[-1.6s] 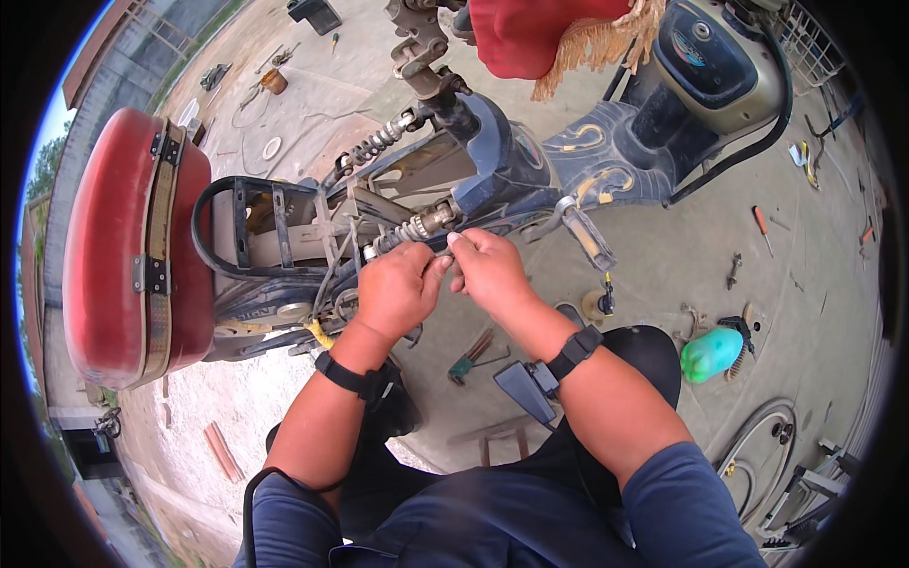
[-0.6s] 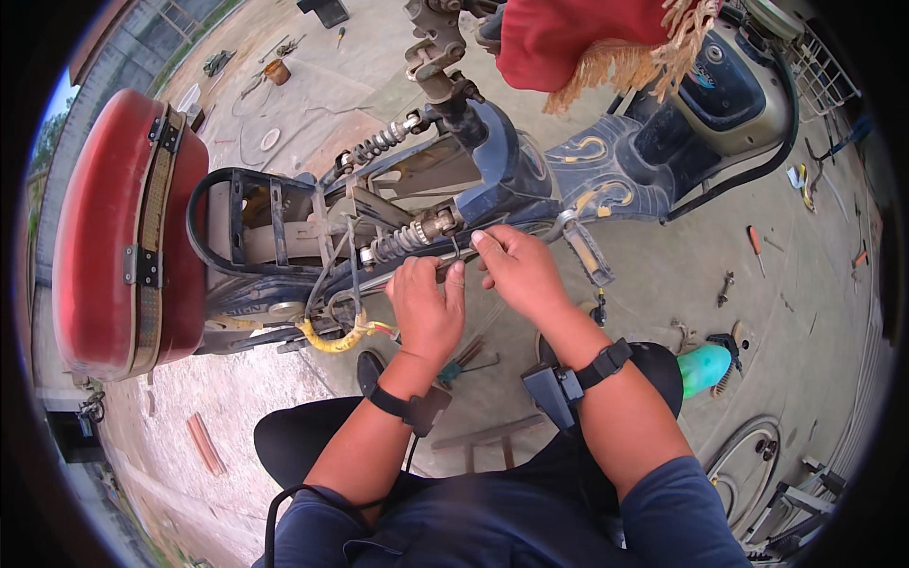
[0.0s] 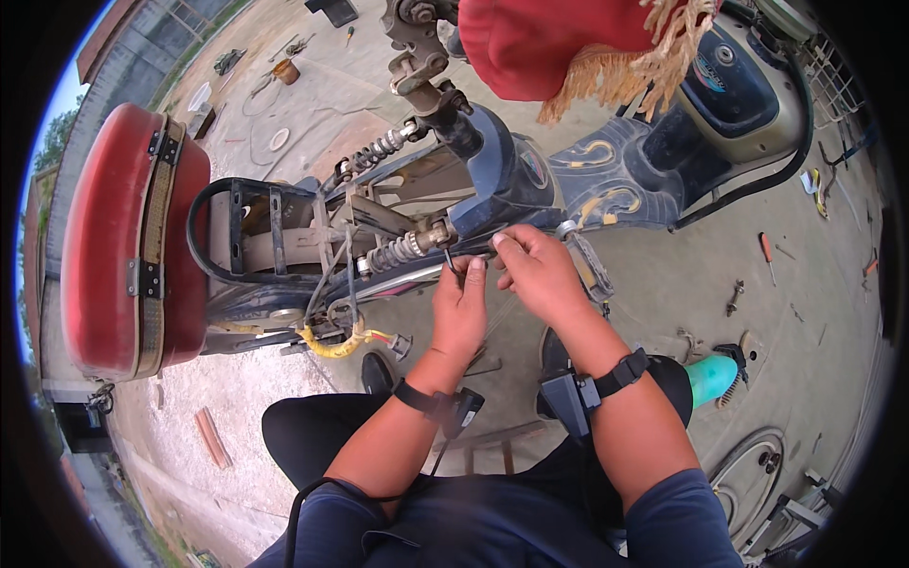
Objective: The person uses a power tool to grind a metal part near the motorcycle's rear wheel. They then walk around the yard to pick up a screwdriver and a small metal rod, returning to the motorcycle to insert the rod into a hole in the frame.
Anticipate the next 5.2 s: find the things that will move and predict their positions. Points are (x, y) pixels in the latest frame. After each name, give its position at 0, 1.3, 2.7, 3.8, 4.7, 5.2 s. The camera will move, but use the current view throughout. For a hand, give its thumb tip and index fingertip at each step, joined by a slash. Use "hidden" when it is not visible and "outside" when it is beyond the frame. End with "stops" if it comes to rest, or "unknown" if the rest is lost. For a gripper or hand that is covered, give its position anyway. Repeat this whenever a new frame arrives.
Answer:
dark L-shaped hex key: (476, 258) (489, 258) (487, 263) (451, 294) (422, 288) (423, 289)
left hand: (475, 259)/(481, 268) (464, 251)/(476, 246) (470, 256)/(483, 260) (419, 285)/(437, 287) (383, 287)/(398, 279) (387, 284)/(399, 276)
right hand: (497, 237)/(493, 248) (512, 219)/(511, 221) (509, 265)/(504, 251) (478, 296)/(481, 287) (451, 285)/(450, 276) (440, 287)/(442, 279)

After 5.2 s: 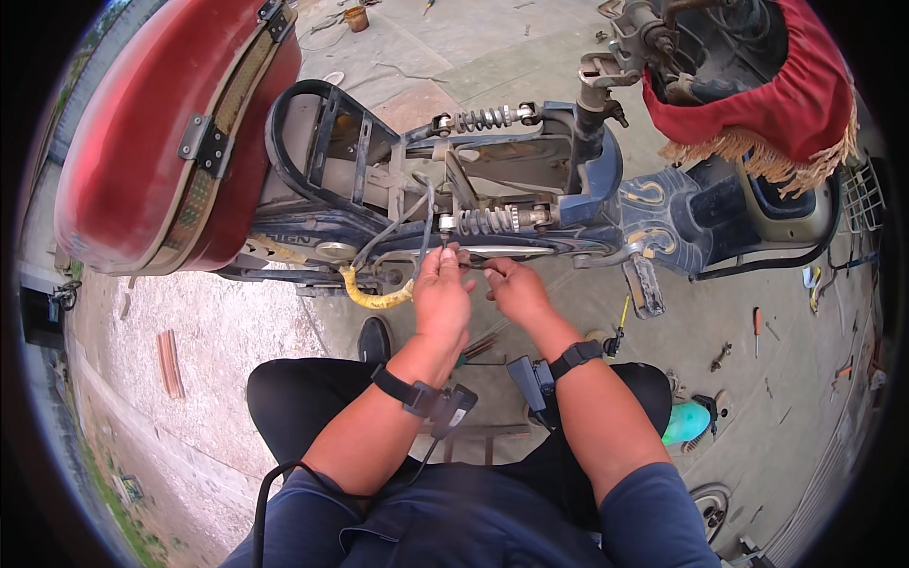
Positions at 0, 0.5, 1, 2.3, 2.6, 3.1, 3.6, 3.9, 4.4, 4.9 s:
left hand: (448, 251)/(457, 246) (444, 251)/(457, 248) (451, 251)/(470, 255) stops
right hand: (485, 270)/(486, 262) (485, 274)/(486, 273) (522, 260)/(523, 262) (488, 253)/(494, 251) (527, 253)/(524, 259) (503, 269)/(494, 286) (483, 270)/(491, 267) (479, 273)/(484, 263) (494, 267)/(503, 258) (516, 262)/(523, 255)

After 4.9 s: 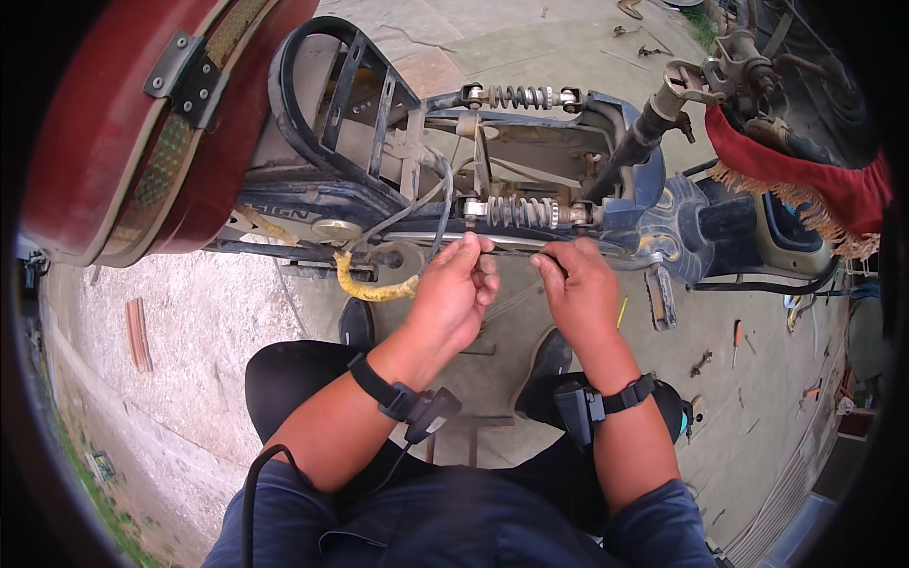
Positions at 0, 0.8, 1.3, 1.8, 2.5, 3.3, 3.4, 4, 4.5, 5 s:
right hand: (540, 259)/(548, 252) (543, 245)/(536, 254) (543, 244)/(538, 253) (506, 241)/(521, 244) (507, 244)/(517, 246) (512, 241)/(520, 246) (512, 243)/(520, 250) (539, 242)/(527, 258) (530, 249)/(517, 263) (510, 261)/(502, 273)

